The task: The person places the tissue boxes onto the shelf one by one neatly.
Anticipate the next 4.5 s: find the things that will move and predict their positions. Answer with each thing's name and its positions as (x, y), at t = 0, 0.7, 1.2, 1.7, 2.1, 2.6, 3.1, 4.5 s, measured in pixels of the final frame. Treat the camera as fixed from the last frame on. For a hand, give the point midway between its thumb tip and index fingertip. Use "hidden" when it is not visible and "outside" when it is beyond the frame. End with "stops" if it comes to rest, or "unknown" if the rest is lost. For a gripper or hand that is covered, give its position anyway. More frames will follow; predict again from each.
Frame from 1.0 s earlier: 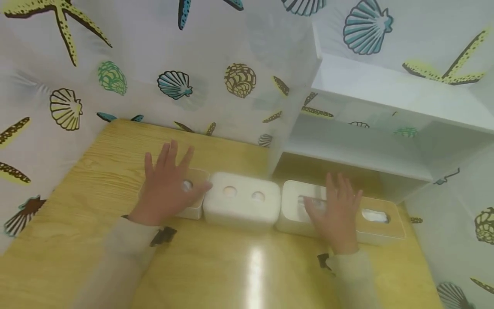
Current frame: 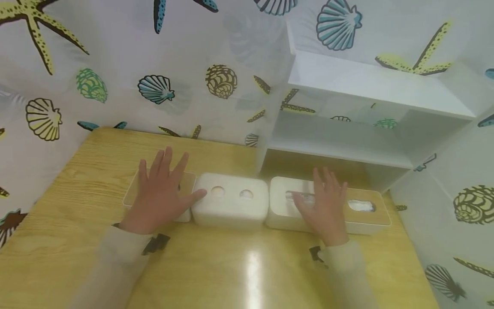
tissue box with wooden lid: (160, 195) (160, 195) (160, 195) (160, 195) (160, 195) (160, 195) (158, 193) (143, 187)
left hand: (188, 170) (194, 180) (198, 188) (198, 190) (198, 191) (195, 190) (192, 189) (176, 180)
right hand: (286, 178) (280, 180) (264, 192) (254, 204) (255, 204) (256, 204) (258, 203) (264, 199)

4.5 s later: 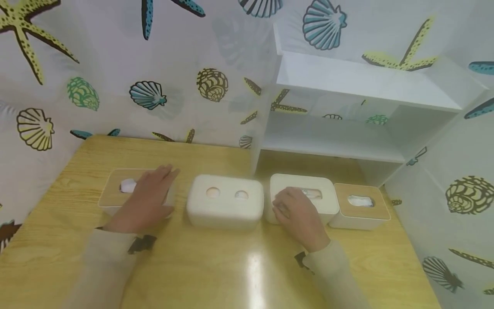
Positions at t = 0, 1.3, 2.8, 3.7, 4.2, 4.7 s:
left hand: (171, 185) (193, 182) (197, 184) (200, 189) stops
right hand: (259, 200) (245, 208) (236, 204) (238, 197) stops

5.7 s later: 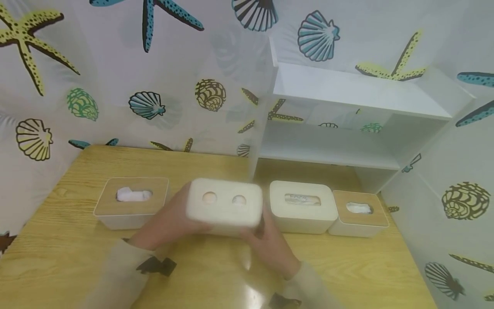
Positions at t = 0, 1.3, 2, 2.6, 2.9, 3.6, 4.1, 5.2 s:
white tissue box with two round holes: (224, 205) (232, 187) (238, 184) (241, 183) (242, 184) stops
left hand: (202, 199) (195, 184) (196, 184) (198, 184) stops
right hand: (237, 203) (253, 195) (256, 193) (260, 192) stops

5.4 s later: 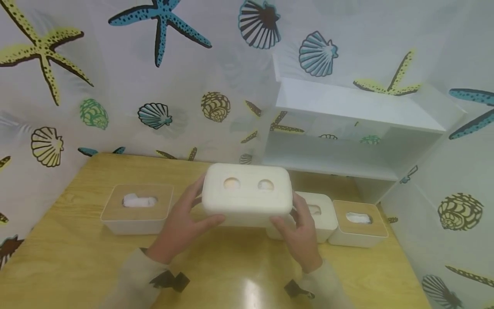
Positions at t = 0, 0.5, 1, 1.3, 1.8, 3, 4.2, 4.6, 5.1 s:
white tissue box with two round holes: (247, 192) (248, 193) (251, 192) (255, 190) (269, 185) (301, 181) (314, 161) (314, 158) (311, 151)
left hand: (206, 190) (207, 190) (209, 190) (212, 188) (226, 183) (256, 178) (269, 160) (272, 155) (266, 153)
right hand: (262, 199) (263, 198) (266, 197) (270, 196) (281, 194) (308, 190) (319, 168) (316, 163) (316, 159)

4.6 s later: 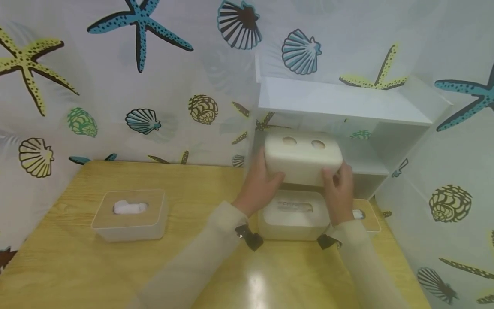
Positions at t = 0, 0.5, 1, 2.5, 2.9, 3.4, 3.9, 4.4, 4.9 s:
white tissue box with two round holes: (303, 156) (301, 149) (293, 146) (288, 137) stops
white tissue box with long slot: (293, 214) (293, 214) (293, 214) (293, 214) (293, 214) (292, 212) (293, 212) (291, 212) (278, 213)
left hand: (260, 156) (255, 154) (254, 170) (256, 166) (255, 181) (255, 195) (259, 198) (256, 198) (245, 200)
right hand: (304, 161) (306, 158) (300, 164) (292, 162) (287, 173) (289, 192) (290, 195) (285, 197) (274, 203)

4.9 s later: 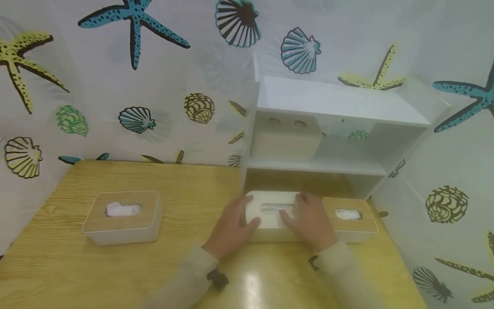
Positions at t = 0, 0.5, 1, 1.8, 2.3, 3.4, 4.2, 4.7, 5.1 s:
white tissue box with long slot: (277, 215) (260, 216) (245, 219) (245, 219) (240, 218) stops
left hand: (243, 201) (226, 203) (211, 204) (207, 205) (202, 205) (204, 213) stops
right hand: (272, 204) (258, 203) (247, 205) (250, 206) (245, 206) (246, 212) stops

